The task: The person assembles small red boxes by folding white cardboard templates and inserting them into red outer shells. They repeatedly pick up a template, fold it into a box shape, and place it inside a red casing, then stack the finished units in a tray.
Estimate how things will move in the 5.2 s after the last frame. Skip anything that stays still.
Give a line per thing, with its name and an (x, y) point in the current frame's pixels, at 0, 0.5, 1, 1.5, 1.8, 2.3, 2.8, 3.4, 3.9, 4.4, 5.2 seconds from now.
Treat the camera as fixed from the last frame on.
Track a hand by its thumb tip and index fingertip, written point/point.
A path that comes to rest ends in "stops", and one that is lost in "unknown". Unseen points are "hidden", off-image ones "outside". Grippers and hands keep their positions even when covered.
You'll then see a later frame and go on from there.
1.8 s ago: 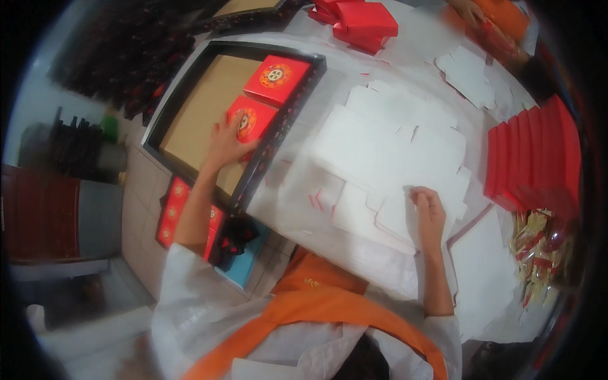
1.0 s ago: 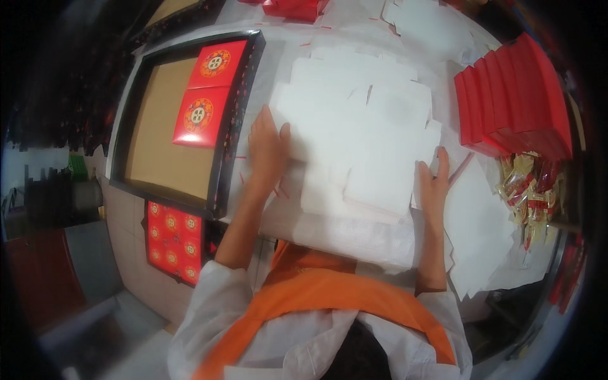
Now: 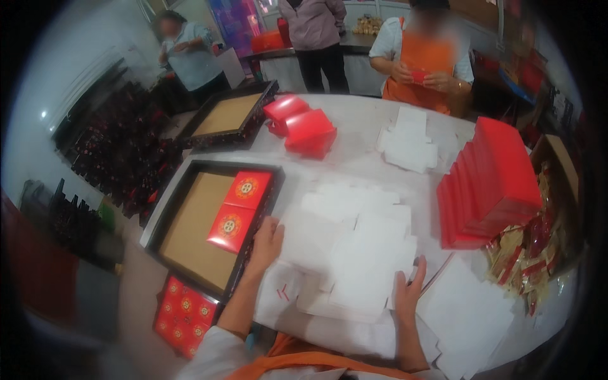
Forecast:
red and white folding box: (350, 249) (357, 269) (334, 302) (333, 320) (327, 328) (329, 318) (325, 319) (322, 323) (320, 324) (322, 331) (316, 328)
left hand: (281, 227)/(278, 226) (263, 269)/(262, 248) (314, 296)/(311, 285) (330, 311)/(325, 301) (332, 318)/(339, 305) (325, 307)/(328, 300) (325, 311)/(328, 303) (324, 318)/(327, 312) (322, 325)/(328, 320) (319, 333)/(329, 307) (318, 321)/(319, 303)
right hand: (403, 275)/(422, 258) (436, 274)/(440, 256) (393, 316)/(396, 300) (377, 296)/(369, 290) (359, 306)/(353, 299) (358, 301)/(349, 291) (352, 308)/(344, 298) (349, 323)/(348, 306) (344, 328)/(343, 307) (347, 324)/(340, 310) (343, 322)/(337, 311)

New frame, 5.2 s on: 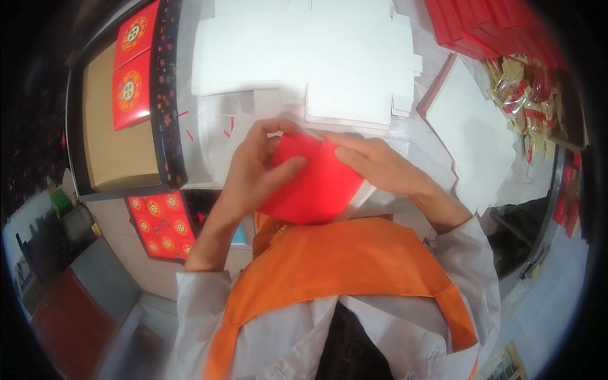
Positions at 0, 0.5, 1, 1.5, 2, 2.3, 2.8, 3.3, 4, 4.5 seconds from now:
red and white folding box: (310, 179) (308, 178) (304, 185) (306, 99) (323, 178) (323, 189) (327, 182) (328, 185) (324, 190) (286, 79)
left hand: (301, 160)/(291, 130) (302, 156)/(290, 126) (302, 154)/(282, 132) (232, 113)/(164, 90) (297, 175)/(268, 139) (288, 171)/(286, 165) (305, 149)/(292, 144) (307, 157)/(304, 147) (314, 171)/(303, 159) (252, 76)/(222, 40)
right hand: (340, 150)/(322, 135) (336, 153)/(318, 132) (331, 167)/(313, 139) (356, 119)/(373, 63) (366, 137)/(346, 133) (360, 147)/(343, 147) (367, 142)/(361, 139) (355, 140)/(349, 140) (355, 162)/(354, 161) (456, 72)/(454, 62)

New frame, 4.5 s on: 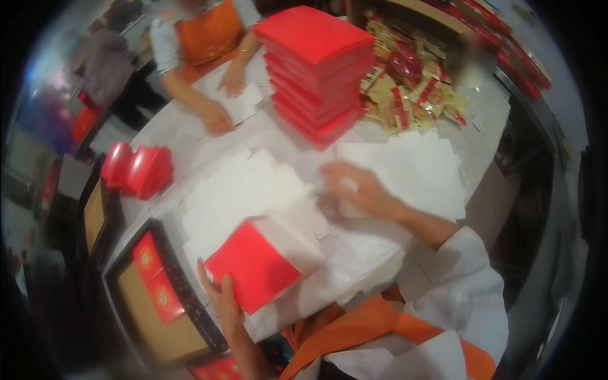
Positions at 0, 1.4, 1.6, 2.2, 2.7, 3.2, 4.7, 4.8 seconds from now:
red and white folding box: (253, 266) (271, 269) (263, 263) (308, 288) (321, 319) stops
gold wrapped snack packet: hidden (295, 210) (268, 220) hidden hidden hidden hidden hidden
left hand: (232, 275)/(207, 258) (256, 284)/(229, 273) (251, 285)/(225, 275) (296, 307)/(278, 296) (292, 317)/(295, 318) (293, 311)/(285, 311) (291, 315)/(293, 308) (293, 314)/(293, 306)
right hand: (334, 189)/(330, 182) (301, 206)/(298, 184) (285, 232)/(279, 222) (300, 258)/(289, 246) (329, 290)/(322, 292) (328, 286)/(327, 281) (324, 284)/(321, 286) (325, 285)/(321, 287)

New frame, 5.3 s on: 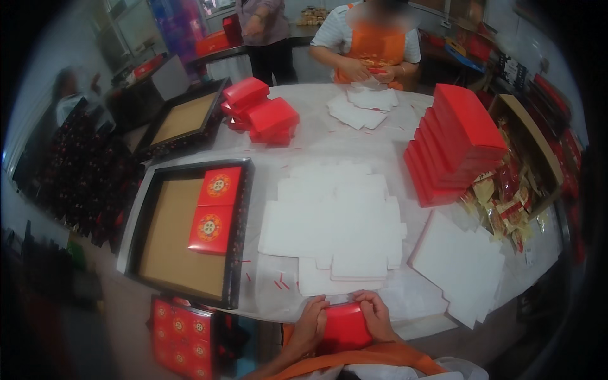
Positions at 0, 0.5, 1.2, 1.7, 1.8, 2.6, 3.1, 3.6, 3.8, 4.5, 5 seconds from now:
red and white folding box: (344, 326) (343, 326) (341, 327) (341, 329) (341, 330) (255, 302) (200, 268) (209, 255) (212, 257) (208, 267) (208, 267)
left hand: (323, 312)/(327, 304) (319, 313)/(316, 303) (320, 313)/(318, 303) (321, 316)/(322, 314) (322, 318)/(323, 314) (270, 338)/(256, 276) (207, 284)/(187, 259) (229, 266)/(206, 252) (229, 269)/(213, 253) (219, 232)/(203, 219) (272, 230)/(255, 217)
right hand: (363, 304)/(358, 302) (366, 300)/(362, 300) (366, 303)/(362, 303) (365, 307)/(363, 310) (365, 310)/(365, 312) (324, 235)/(313, 229) (339, 232)/(333, 230) (336, 237)/(331, 235) (336, 237)/(331, 236) (331, 240)/(327, 239) (406, 232)/(415, 215)

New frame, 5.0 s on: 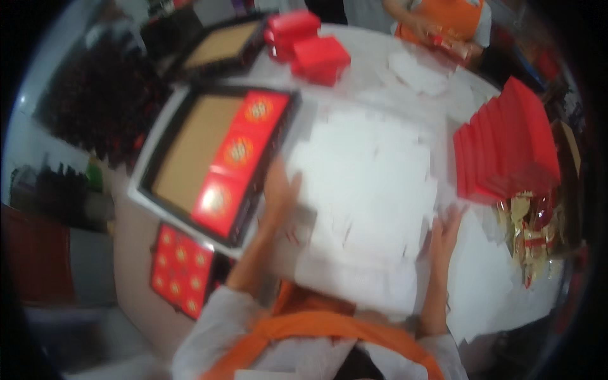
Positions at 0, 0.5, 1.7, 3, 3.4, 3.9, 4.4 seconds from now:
red and white folding box: (361, 190) (352, 191) (364, 182) (374, 199) (365, 254) (352, 244) (352, 252)
left hand: (296, 174)/(280, 157) (290, 178)/(280, 165) (300, 175)/(289, 164) (278, 196)/(289, 186) (346, 255)/(353, 224) (349, 230)/(341, 222) (350, 235)/(344, 230)
right hand: (436, 219)/(449, 204) (466, 218)/(493, 182) (420, 214)/(437, 198) (446, 220)/(450, 205) (408, 236)/(410, 217) (394, 229)/(382, 219) (383, 236)/(372, 220)

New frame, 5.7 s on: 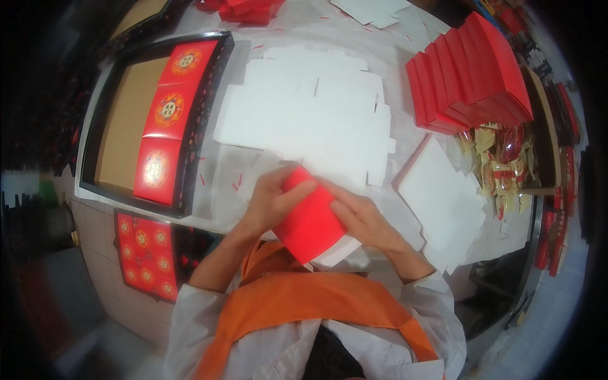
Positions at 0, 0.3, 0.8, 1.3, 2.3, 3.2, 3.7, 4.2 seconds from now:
red and white folding box: (309, 217) (303, 210) (309, 217) (308, 247) (311, 251) (301, 182) (285, 172) (291, 165)
gold wrapped snack packet: hidden hidden hidden hidden hidden hidden (478, 162) (409, 161)
left hand: (309, 184)/(308, 185) (301, 172)/(300, 173) (318, 187)/(313, 178) (283, 225)/(280, 210) (298, 226)/(296, 221) (281, 174)/(274, 136) (262, 170)/(244, 146) (264, 166)/(241, 142)
right hand: (334, 206)/(322, 182) (343, 213)/(331, 186) (327, 206)/(335, 154) (342, 220)/(331, 209) (339, 221)/(338, 217) (433, 166)/(437, 160) (484, 168)/(491, 160) (428, 161)/(427, 148)

